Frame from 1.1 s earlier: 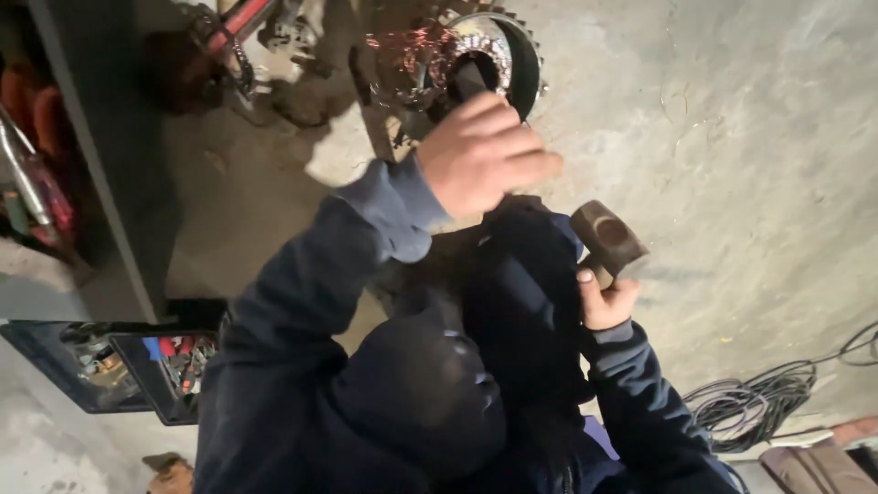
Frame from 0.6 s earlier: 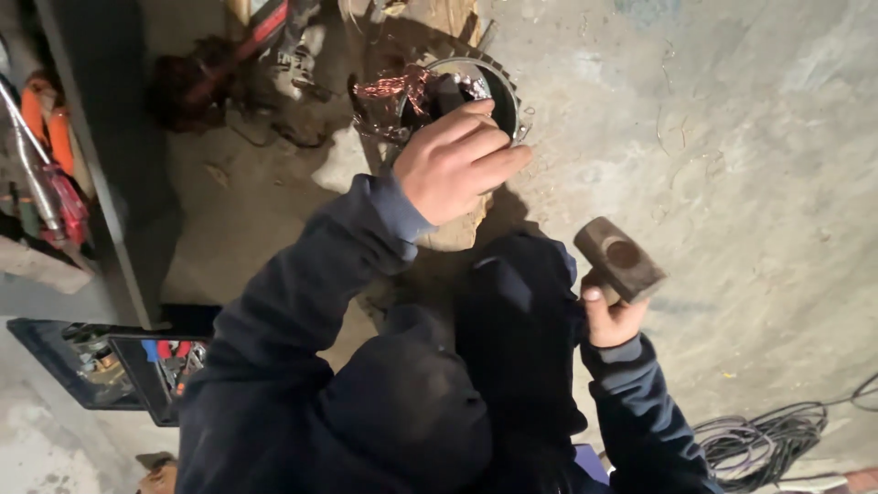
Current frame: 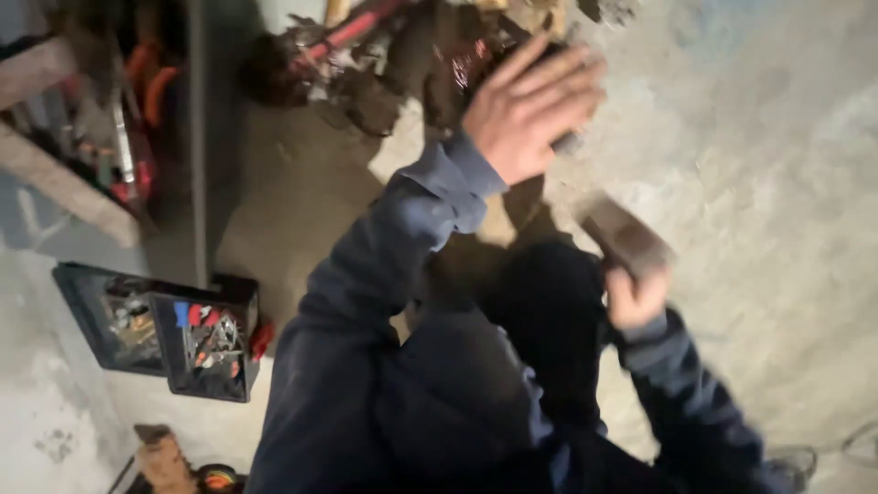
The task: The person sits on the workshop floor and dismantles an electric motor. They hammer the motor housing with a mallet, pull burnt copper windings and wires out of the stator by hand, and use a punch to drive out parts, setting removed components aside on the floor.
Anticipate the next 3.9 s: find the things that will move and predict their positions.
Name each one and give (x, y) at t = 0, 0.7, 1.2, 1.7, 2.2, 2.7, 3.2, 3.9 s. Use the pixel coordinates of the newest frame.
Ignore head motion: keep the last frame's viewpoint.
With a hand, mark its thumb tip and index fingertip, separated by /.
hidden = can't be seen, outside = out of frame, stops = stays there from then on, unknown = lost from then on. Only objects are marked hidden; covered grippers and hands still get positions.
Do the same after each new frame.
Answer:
wooden-handled steel mallet: (626, 247) (623, 224) (593, 204) stops
green motor housing with stator: (528, 71) (528, 71) (528, 71) (561, 103) (581, 100) (581, 100) (581, 100) hidden
dark steel punch: (560, 126) hidden hidden (430, 184) (435, 184) (416, 202) (453, 244) (451, 252)
bunch of burnt copper wire scraps: (464, 63) (544, 60) (450, 92) (399, 98) (363, 102) stops
left hand: (582, 119)/(602, 95) (550, 63)/(540, 11) (476, 101)/(464, 71) (454, 173)/(449, 171) (463, 181)/(461, 184) (441, 196)/(441, 182) (469, 245)/(460, 240) (465, 251)/(456, 246)
right hand: (607, 251)/(606, 246) (620, 245)/(617, 256) (599, 228)/(620, 220) (538, 92)/(568, 75) (696, 179)/(678, 174) (608, 140)/(646, 112) (647, 76)/(627, 77) unknown

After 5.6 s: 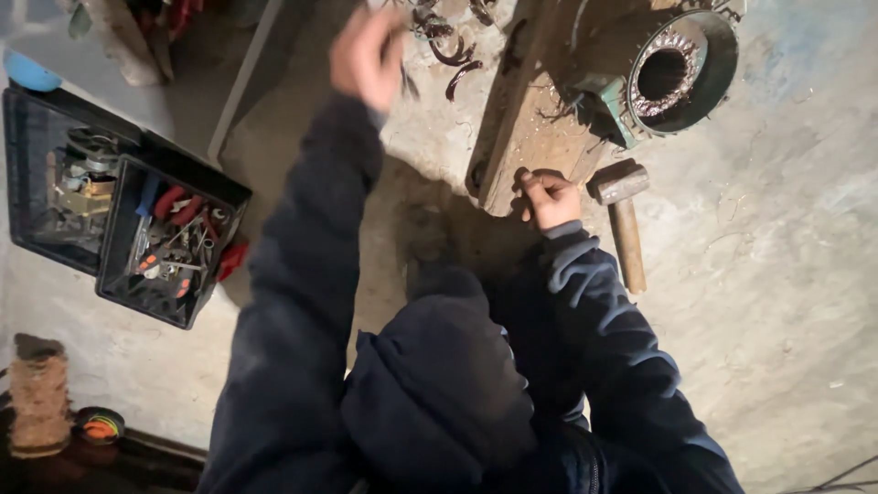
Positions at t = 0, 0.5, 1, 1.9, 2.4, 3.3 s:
bunch of burnt copper wire scraps: (446, 41) (440, 67) (435, 88) (368, 132) (394, 155) (403, 146)
right hand: (526, 172)/(518, 190) (449, 127)/(473, 93) (435, 114)/(449, 82) (427, 171)/(427, 122) (438, 145)/(444, 130) (391, 153)/(392, 111)

